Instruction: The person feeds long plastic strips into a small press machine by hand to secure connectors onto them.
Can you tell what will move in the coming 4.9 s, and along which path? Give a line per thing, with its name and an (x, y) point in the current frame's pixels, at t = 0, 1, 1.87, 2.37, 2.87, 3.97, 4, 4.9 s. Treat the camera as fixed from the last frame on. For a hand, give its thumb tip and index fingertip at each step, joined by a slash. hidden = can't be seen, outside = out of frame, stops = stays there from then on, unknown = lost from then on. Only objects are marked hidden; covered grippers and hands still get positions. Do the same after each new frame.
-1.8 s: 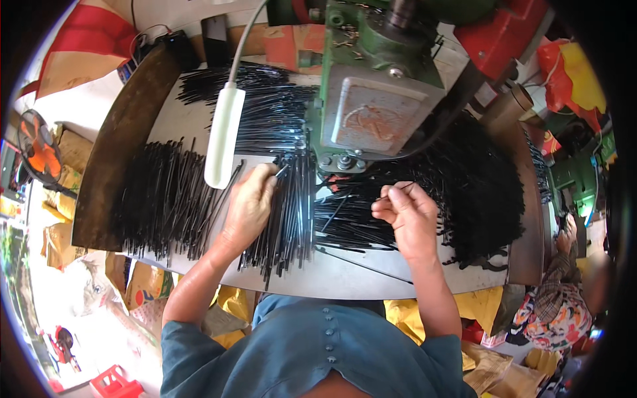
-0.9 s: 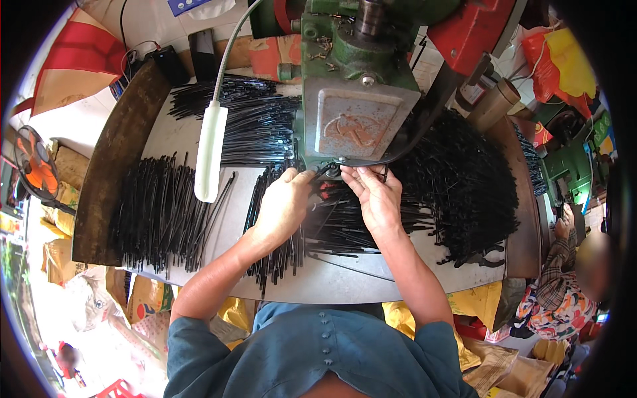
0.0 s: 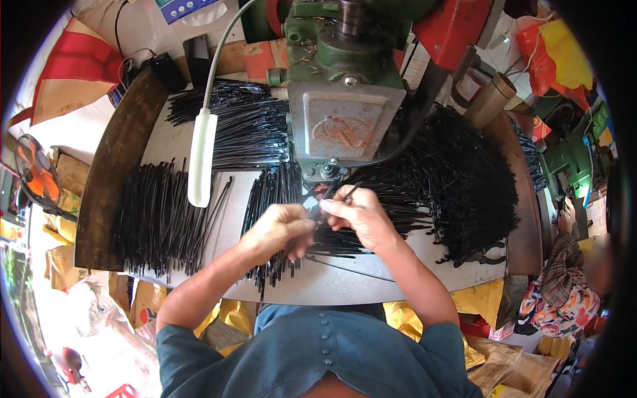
black ribbed strip with short connector: (333, 202) (341, 169) (340, 167) (325, 168) (305, 212) (300, 206) stops
long black plastic strip: (304, 221) (307, 165) (305, 166) (302, 167) (302, 206) (297, 212) stops
thin black rod with connector tip: hidden hidden hidden hidden hidden (372, 217) (372, 217) (356, 233)
left hand: (314, 221)/(309, 233) (305, 161)/(309, 170) (306, 163)/(313, 172) (298, 163)/(305, 170) (304, 178)/(303, 178) (319, 193)/(317, 190) (319, 193)/(318, 190) (314, 193)/(310, 198)
right hand: (327, 203)/(330, 204) (366, 157)/(359, 156) (365, 162)/(359, 162) (377, 180)/(375, 172) (470, 209)/(471, 204) (340, 173)/(344, 187) (340, 173)/(343, 187) (338, 182)/(336, 190)

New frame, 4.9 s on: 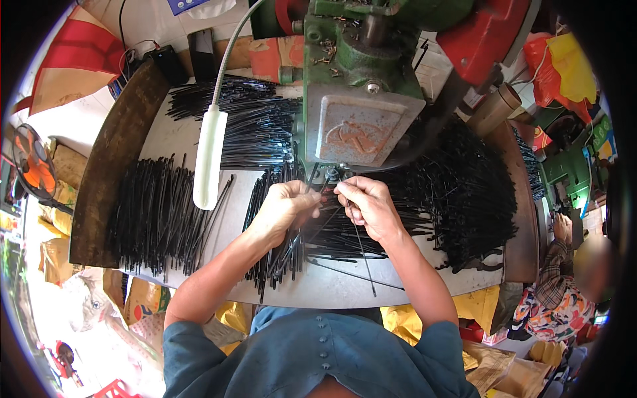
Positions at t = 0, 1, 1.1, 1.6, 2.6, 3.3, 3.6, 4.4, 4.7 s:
thin black rod with connector tip: (358, 237) (320, 218) (320, 219) (312, 228) hidden hidden hidden hidden hidden
left hand: (318, 195)/(313, 200) (326, 182)/(318, 189) (325, 182)/(318, 190) (319, 182)/(312, 189) (325, 217)/(323, 210) (311, 186)/(309, 177) (307, 183)/(307, 175) (316, 180)/(319, 172) (317, 179)/(320, 171)
right hand: (342, 185)/(339, 193) (333, 170)/(330, 182) (334, 172)/(331, 183) (386, 184)/(381, 188) (416, 198)/(421, 199) (348, 190)/(344, 195) (344, 186)/(340, 190) (344, 181)/(338, 184) (343, 180)/(338, 184)

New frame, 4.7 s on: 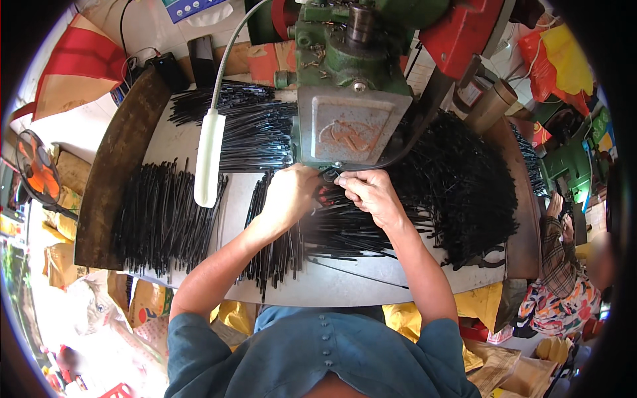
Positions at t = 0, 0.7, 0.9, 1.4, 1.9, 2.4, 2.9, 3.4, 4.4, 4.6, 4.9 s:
black plastic strip: (311, 179) (364, 202) (367, 191) (375, 189) (361, 181) (356, 178) (355, 178) (355, 177) (356, 202) (361, 199) hidden
short black connector link: (337, 175) (359, 181) (368, 174) (374, 174) (388, 185) (383, 181) (381, 181) (383, 180) (379, 182) (378, 183) hidden
long black plastic strip: hidden hidden (227, 236) (263, 204) (302, 190) (302, 188) (302, 187) (302, 187) (329, 228) (331, 226) hidden
left hand: (316, 181)/(319, 173) (282, 202)/(278, 200) (250, 206)/(243, 207) (281, 192)/(282, 186) (308, 191)/(310, 180) (310, 191)/(312, 179) (309, 189)/(312, 178) (308, 191)/(312, 177) (346, 219)/(346, 227) (342, 225)/(338, 233) (349, 201)/(342, 192)
right hand: (342, 181)/(337, 185) (361, 179)/(356, 189) (372, 171)/(363, 178) (378, 171)/(374, 175) (365, 178)/(364, 178) (361, 170)/(359, 171) (359, 170)/(357, 170) (361, 170)/(358, 169) (353, 189)/(354, 194) (365, 182)/(362, 186) (385, 161)/(377, 161)

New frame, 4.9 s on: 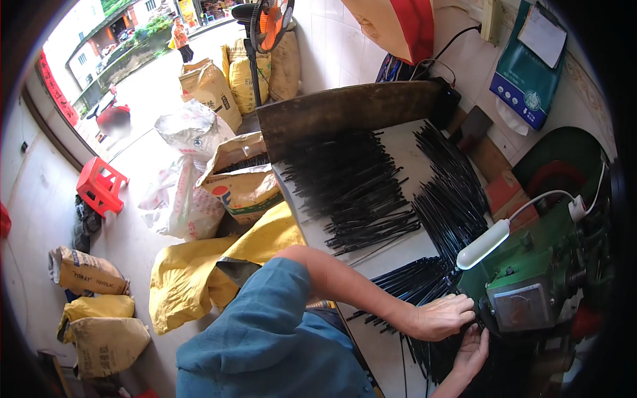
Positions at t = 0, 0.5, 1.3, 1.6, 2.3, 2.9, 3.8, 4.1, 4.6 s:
black plastic strip: hidden hidden (469, 308) (472, 312) (433, 328) (428, 301) (433, 302) stops
long black plastic strip: hidden hidden (463, 284) (469, 288) (450, 324) (437, 303) (437, 306) stops
thin black rod with connector tip: hidden hidden hidden hidden hidden (451, 354) (446, 353) (445, 353) (430, 348)
left hand: (457, 329)/(462, 320) (472, 291)/(467, 300) (464, 280)/(458, 290) (463, 284)/(458, 293) (459, 291)/(460, 292) (450, 302)/(443, 304) (453, 305)/(453, 304) (453, 305)/(452, 304) (452, 307)/(446, 308)
right hand: (487, 329)/(483, 323) (484, 328)/(481, 321) (483, 319)/(478, 312) (482, 326)/(478, 317) outside (461, 320)/(462, 318) (469, 307)/(460, 308) (469, 306)/(460, 309) (465, 312)/(457, 312)

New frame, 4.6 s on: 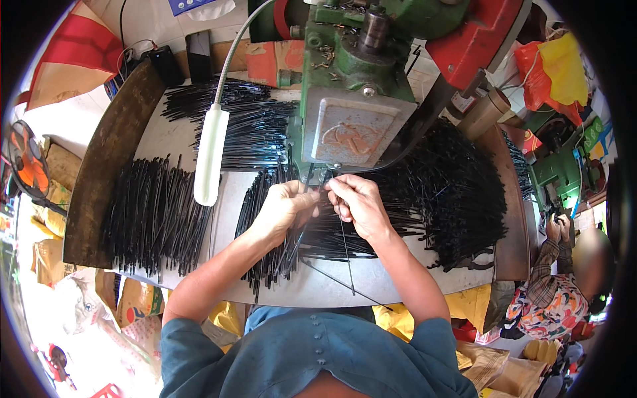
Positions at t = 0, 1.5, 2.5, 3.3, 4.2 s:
long black plastic strip: (297, 219) (212, 216) stops
thin black rod with connector tip: (344, 239) (214, 227) hidden hidden hidden
black plastic strip: hidden hidden (344, 198) (312, 188) (311, 178)
short black connector link: hidden hidden (398, 212) (347, 176) (350, 175)
left hand: (317, 193)/(312, 200) (223, 188)/(219, 174) (344, 201)/(341, 199) (298, 193)/(299, 184) (314, 184)/(316, 177)
right hand: (333, 182)/(329, 189) (408, 201)/(405, 203) (402, 215)/(404, 218) (354, 172)/(348, 168) (352, 174)/(349, 169)

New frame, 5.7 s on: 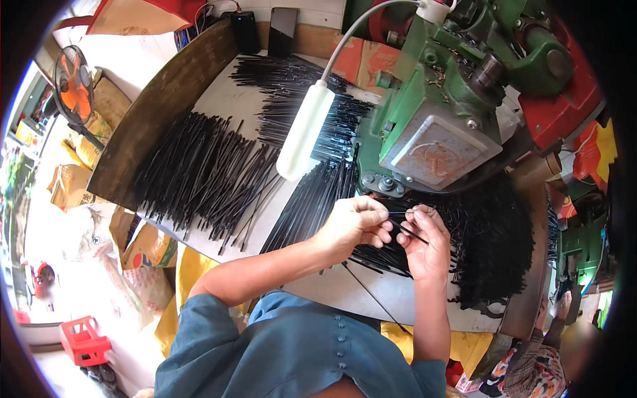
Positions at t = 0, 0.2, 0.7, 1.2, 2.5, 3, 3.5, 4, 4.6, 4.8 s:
black plastic strip: (406, 230) (393, 214) (416, 236) (400, 234) (374, 210) (383, 226) (399, 205) (400, 188) (393, 185) (399, 204)
short black connector link: (400, 212) (412, 209) (422, 231) (401, 205) (397, 197) (412, 211) (427, 206) hidden hidden hidden
long black plastic strip: hidden hidden (267, 214) (327, 195) (340, 231) (351, 241) (364, 206) (367, 171) (365, 171) (375, 178)
left hand: (384, 213)/(385, 215) (375, 211)/(376, 213) (286, 195)/(279, 192) (343, 193)/(347, 182) (356, 214)/(350, 224) (370, 230)/(365, 245) (374, 215)/(378, 194) (368, 165)/(371, 175) (358, 165)/(363, 175) (366, 173)/(368, 183)
right hand: (421, 212)/(417, 209) (406, 217)/(401, 210) (403, 232)/(406, 236) (398, 201)/(400, 219) (380, 192)/(372, 200) (400, 214)/(389, 217) (415, 203)/(406, 201) (423, 184)/(411, 178) (423, 196)/(412, 195) (463, 234)/(462, 230)

